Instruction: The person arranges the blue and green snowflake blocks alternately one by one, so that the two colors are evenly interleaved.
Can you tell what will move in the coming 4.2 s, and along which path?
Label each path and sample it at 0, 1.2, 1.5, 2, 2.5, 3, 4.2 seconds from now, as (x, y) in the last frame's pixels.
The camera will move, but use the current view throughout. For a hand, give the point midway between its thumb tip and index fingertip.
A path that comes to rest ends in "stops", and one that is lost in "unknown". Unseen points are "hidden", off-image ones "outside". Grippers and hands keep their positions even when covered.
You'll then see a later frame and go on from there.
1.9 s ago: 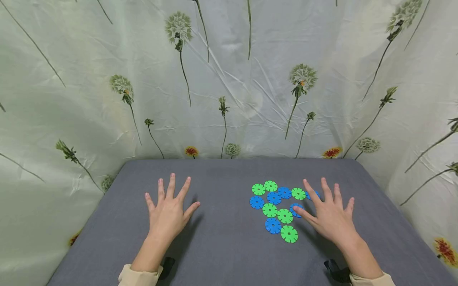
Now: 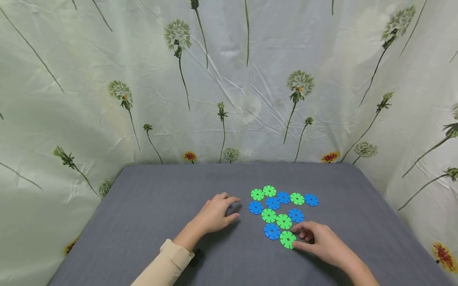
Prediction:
blue snowflake block: (255, 207) (256, 209) (255, 209) (248, 213) stops
left hand: (238, 210) (250, 215) (248, 215) (241, 215) (245, 211) (246, 214) (245, 216)

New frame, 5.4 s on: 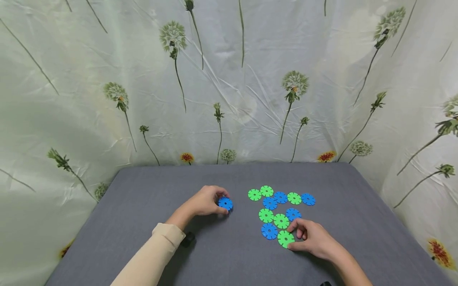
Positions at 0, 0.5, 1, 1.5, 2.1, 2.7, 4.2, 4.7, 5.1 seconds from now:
blue snowflake block: (225, 204) (181, 190) (154, 197) (155, 198) (155, 199) stops
green snowflake block: (286, 239) (286, 239) (286, 239) (286, 239) (288, 239) (289, 239) (216, 203) (190, 203) (180, 201)
left hand: (227, 208) (182, 193) (155, 200) stops
right hand: (287, 243) (288, 244) (288, 244) (287, 244) (289, 244) (286, 244) (212, 207) (186, 206) (176, 204)

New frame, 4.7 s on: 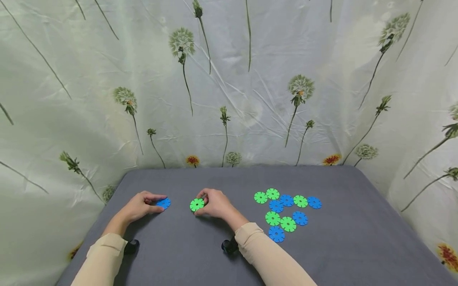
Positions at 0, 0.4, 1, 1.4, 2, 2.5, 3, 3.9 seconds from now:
blue snowflake block: (164, 204) (164, 204) (164, 203) (165, 203) (166, 202) (166, 202) (166, 202) (172, 199)
green snowflake block: (197, 205) (187, 203) stops
left hand: (162, 205) (163, 205) (162, 205) (163, 204) (164, 203) (164, 203) (164, 203) (176, 202)
right hand: (193, 208) (183, 206) (183, 204) (182, 203) (181, 204) (181, 204) (182, 203) (200, 203)

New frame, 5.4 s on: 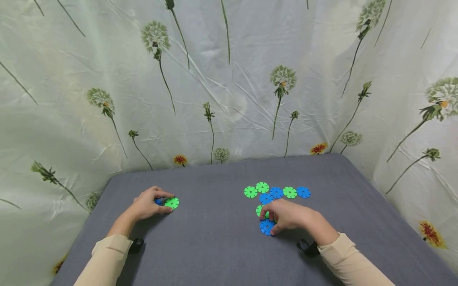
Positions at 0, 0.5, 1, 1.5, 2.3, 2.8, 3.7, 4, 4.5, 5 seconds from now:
blue snowflake block: (267, 227) (268, 227) (267, 228) (268, 227) (267, 229) (263, 228) (225, 204) (212, 202) (199, 204) (191, 202)
right hand: (264, 232) (265, 233) (264, 233) (265, 232) (264, 235) (260, 233) (222, 209) (208, 206) (194, 207) (187, 205)

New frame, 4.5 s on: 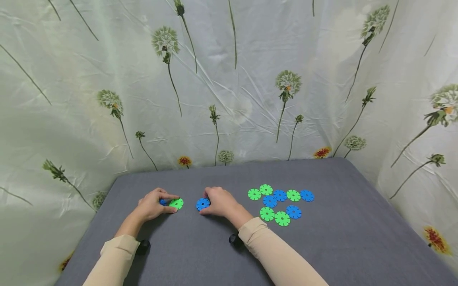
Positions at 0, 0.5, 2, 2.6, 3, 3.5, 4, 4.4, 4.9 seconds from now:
blue snowflake block: (203, 205) (195, 203) stops
right hand: (199, 207) (192, 205) (192, 205) (191, 205) (191, 205) (191, 205) (194, 203) (205, 198) (223, 193)

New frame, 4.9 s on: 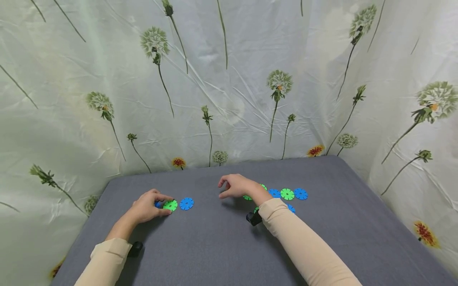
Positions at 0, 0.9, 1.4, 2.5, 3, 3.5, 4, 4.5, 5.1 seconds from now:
green snowflake block: (248, 197) (248, 197) (249, 193) (248, 194) (248, 193) (247, 191) (245, 191) (246, 192) (239, 193)
left hand: (169, 208) (182, 206) stops
right hand: (217, 194) (247, 191) (246, 194) (246, 195) (245, 195) (244, 195) (241, 194) (242, 195) (234, 197)

